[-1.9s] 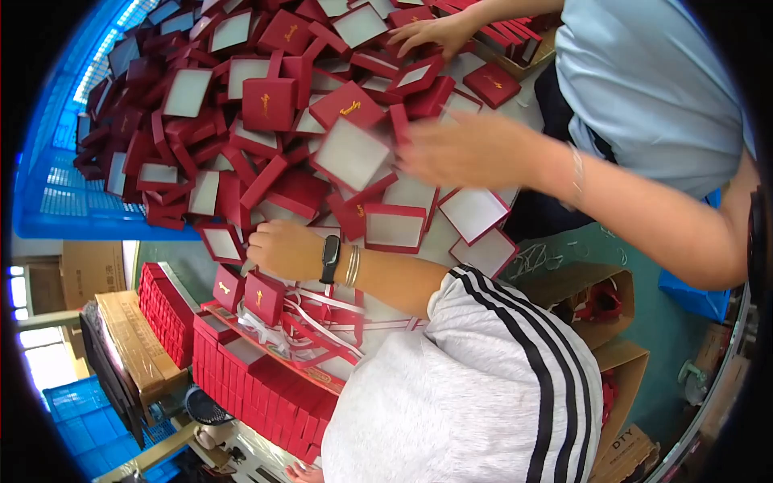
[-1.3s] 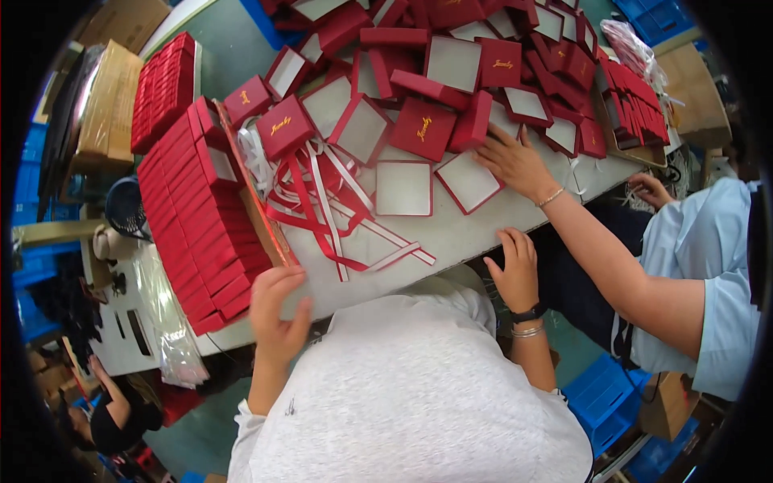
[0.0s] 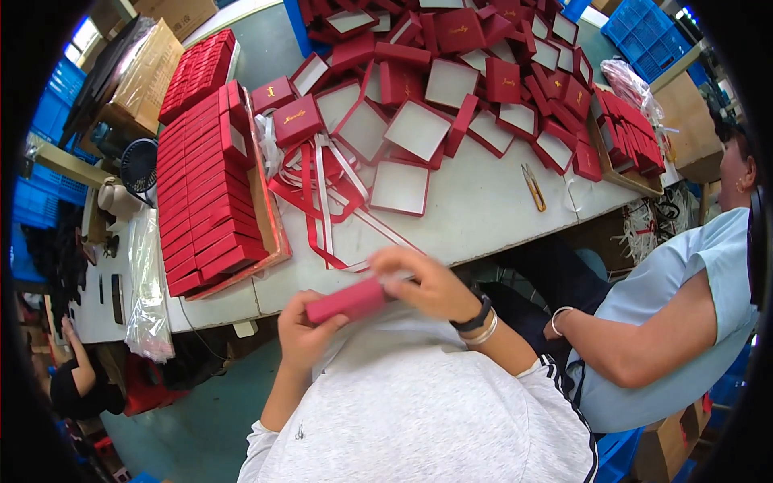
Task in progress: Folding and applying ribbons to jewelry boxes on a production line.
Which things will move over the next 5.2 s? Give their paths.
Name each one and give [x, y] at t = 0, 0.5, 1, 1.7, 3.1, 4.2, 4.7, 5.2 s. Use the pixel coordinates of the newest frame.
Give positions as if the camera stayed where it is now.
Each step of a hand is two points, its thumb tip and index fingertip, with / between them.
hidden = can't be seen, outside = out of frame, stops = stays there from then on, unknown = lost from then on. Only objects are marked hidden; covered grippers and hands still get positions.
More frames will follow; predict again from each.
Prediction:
red Jewelry box lid: [347, 301] [350, 312] [362, 277] [358, 287] [372, 270] [300, 264] [82, 402] [68, 344]
red ribbon strip: [382, 229] [382, 224] [406, 215] [622, 310] [414, 298] [392, 253] [191, 381] [196, 379]
white ribbon backing strip: hidden hidden hidden hidden [404, 298] [491, 188] [504, 153] [559, 291]
left hand: [343, 319]/[326, 301] [306, 293]/[324, 295] [321, 276]/[336, 274] [335, 309]/[330, 256] [392, 305]/[391, 298] [307, 309]/[303, 305] unknown
right hand: [386, 286]/[377, 272] [413, 248]/[420, 241] [440, 233]/[447, 230] [623, 383]/[639, 377] [413, 302]/[416, 297] [526, 168]/[521, 169] [564, 158]/[559, 157] [599, 330]/[599, 331]

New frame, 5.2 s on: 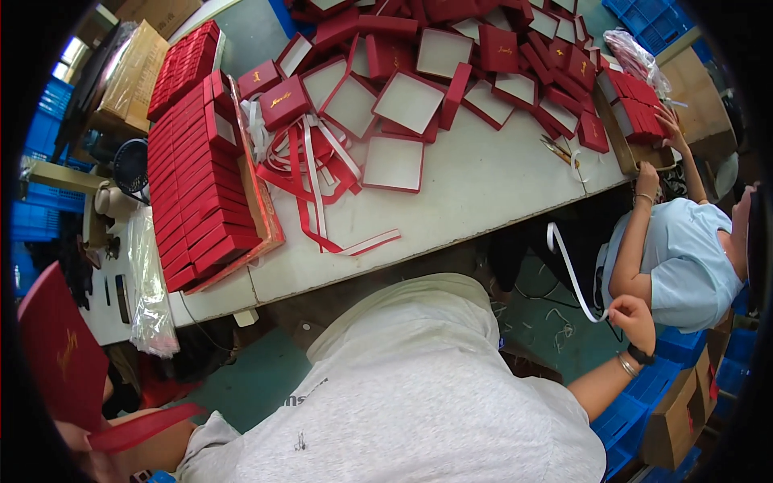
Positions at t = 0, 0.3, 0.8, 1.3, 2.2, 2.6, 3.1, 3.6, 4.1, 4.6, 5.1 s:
red Jewelry box lid: [70, 347] [57, 268] [403, 203] [358, 159] [359, 223] [356, 214] [350, 242] [348, 246] [355, 244] [356, 249] [339, 239]
red ribbon strip: [196, 373] [194, 374] [407, 339] [398, 304] [438, 305] [399, 310] [415, 270] [402, 276] [407, 275] [430, 271] [411, 257]
right hand: [610, 313]/[610, 315] [636, 308]/[636, 299] [418, 289]/[371, 318] [427, 290]/[406, 279] [439, 306]/[445, 289] [410, 310]/[410, 297] [405, 286]/[413, 277] [408, 283]/[415, 276] [417, 281]/[422, 272] [420, 277]/[425, 270] [423, 262]/[428, 242]

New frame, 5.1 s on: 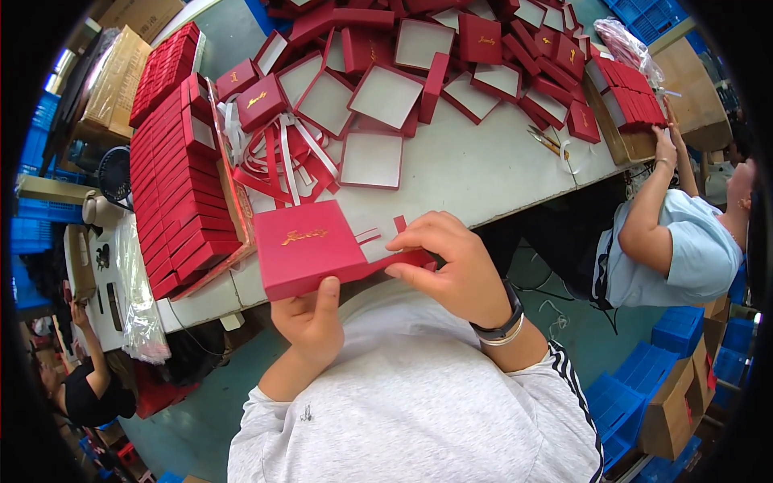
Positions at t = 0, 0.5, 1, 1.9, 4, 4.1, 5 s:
red Jewelry box lid: [308, 246] [272, 226] [259, 249] [264, 243] [281, 235] [283, 231] [272, 239]
red ribbon strip: [384, 262] [361, 266] [372, 283] [370, 262] [331, 276] [329, 275] [339, 257]
left hand: [331, 286]/[309, 261] [278, 255]/[268, 237] [261, 296]/[253, 266] [271, 283]/[273, 261] [226, 291]/[257, 240] [230, 282]/[258, 238] [294, 278]/[268, 242]
right hand: [398, 266]/[402, 245] [425, 284]/[433, 274] [448, 278]/[452, 267] [442, 247]/[448, 242] [347, 275]/[354, 270] [344, 280]/[352, 273] [349, 268]/[332, 237]

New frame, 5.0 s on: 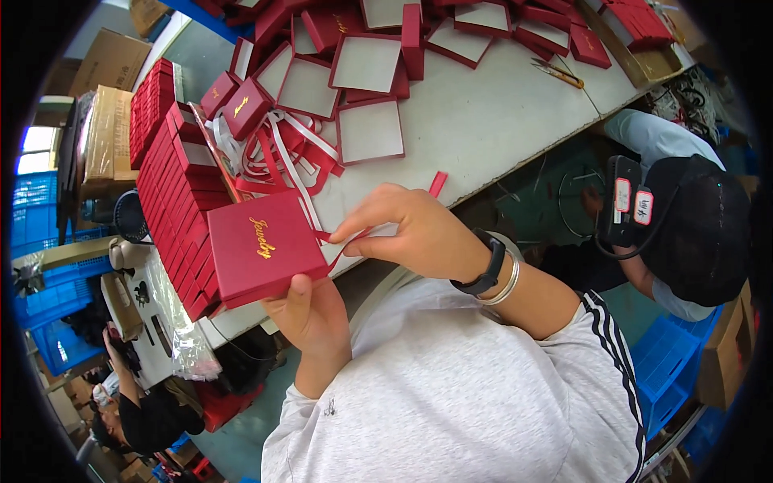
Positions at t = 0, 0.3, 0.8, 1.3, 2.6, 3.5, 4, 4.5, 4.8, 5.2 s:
red Jewelry box lid: [266, 246] [225, 249] [211, 261] [223, 252] [291, 231] [345, 255] [324, 225] [310, 228] [306, 224] [277, 246]
red ribbon strip: [342, 248] [312, 248] [298, 244] [329, 296] [354, 214] [417, 247] [390, 236] [370, 251] [356, 256] [353, 260]
left hand: [296, 281]/[265, 249] [241, 296]/[220, 260] [221, 300]/[199, 267] [239, 274]/[209, 259] [259, 272]/[277, 229] [261, 290]/[311, 236] [245, 300]/[283, 230] [324, 303]/[299, 233] [335, 295]/[309, 240] [267, 321]/[264, 263]
right hand: [358, 256]/[330, 228] [359, 246]/[353, 232] [358, 246]/[347, 213] [421, 319]/[430, 307] [387, 174]/[397, 172] [419, 238]/[415, 233] [390, 235]/[386, 223] [375, 249]/[374, 237] [374, 250]/[373, 233] [409, 227]/[394, 185]

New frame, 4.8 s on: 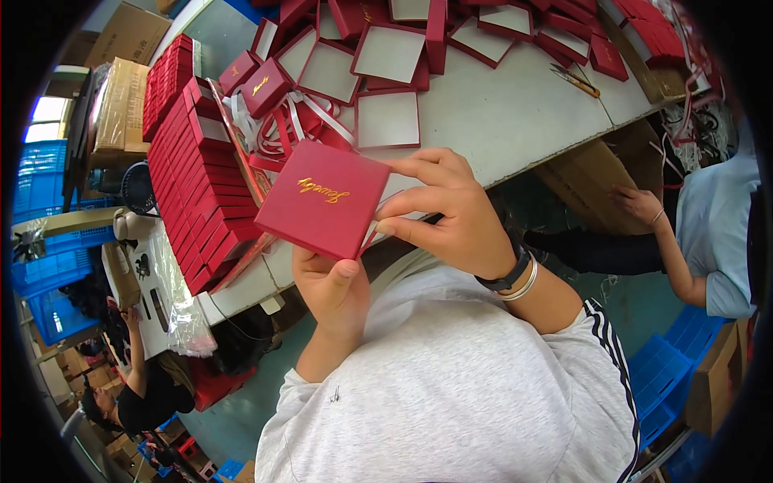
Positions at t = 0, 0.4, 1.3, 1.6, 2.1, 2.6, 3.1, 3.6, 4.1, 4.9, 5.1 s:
red Jewelry box lid: [324, 198] [293, 217] [316, 217] [314, 220] [326, 217] [342, 237] [334, 253] [344, 245] [364, 198] [301, 206] [274, 206]
red ribbon strip: [371, 234] [367, 238] [393, 223] [389, 214] [407, 185] [403, 246] [381, 255] [383, 252] hidden hidden hidden
left hand: [347, 270]/[324, 214] [275, 291]/[277, 234] [271, 272]/[289, 221] [271, 276]/[285, 227] [274, 275]/[296, 224] [249, 263]/[309, 199] [266, 268]/[317, 214] [283, 254]/[322, 210] [277, 234]/[334, 185] [312, 285]/[307, 204] [297, 282]/[285, 201]
right hand: [389, 231]/[389, 214] [424, 212]/[413, 170] [443, 186]/[449, 168] [428, 173]/[442, 150] [423, 167]/[444, 145] [407, 237]/[424, 190] [394, 220]/[426, 178] [381, 303]/[341, 262] [421, 187]/[371, 205] [356, 201]/[326, 211] [312, 217]/[290, 216]

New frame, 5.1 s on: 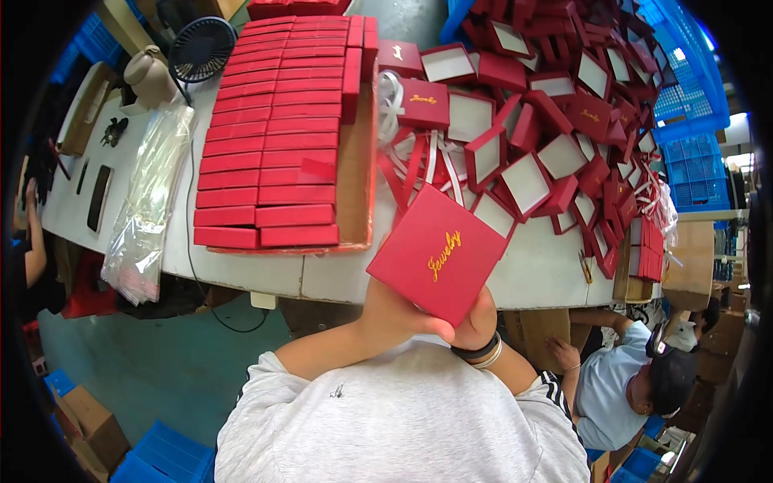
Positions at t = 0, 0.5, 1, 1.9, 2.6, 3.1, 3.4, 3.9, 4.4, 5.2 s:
red Jewelry box lid: [437, 254] [449, 135] [377, 73] [368, 83] stops
red Jewelry box lid: [422, 104] [422, 104] [420, 108] [418, 113] [412, 204] [358, 295] [379, 305] [413, 230] [415, 210] [415, 210]
red ribbon strip: hidden hidden hidden hidden hidden hidden [477, 167] [559, 181] [546, 341] [505, 272]
left hand: [454, 342]/[429, 247] [397, 322]/[397, 263] [244, 320]/[276, 285] [150, 298]/[175, 257] [400, 212]/[411, 192] [348, 275]/[354, 268] [367, 286]/[368, 275] [402, 242]/[398, 214] [416, 263]/[420, 213] [463, 238]/[474, 232]
right hand: [488, 298]/[444, 273] [484, 142]/[450, 133] [382, 58]/[371, 79] [410, 128]/[421, 85] [429, 260]/[432, 245] [435, 198]/[445, 190] [490, 188]/[487, 184] [552, 241]/[557, 207] [534, 373]/[550, 350] [539, 331]/[538, 313]

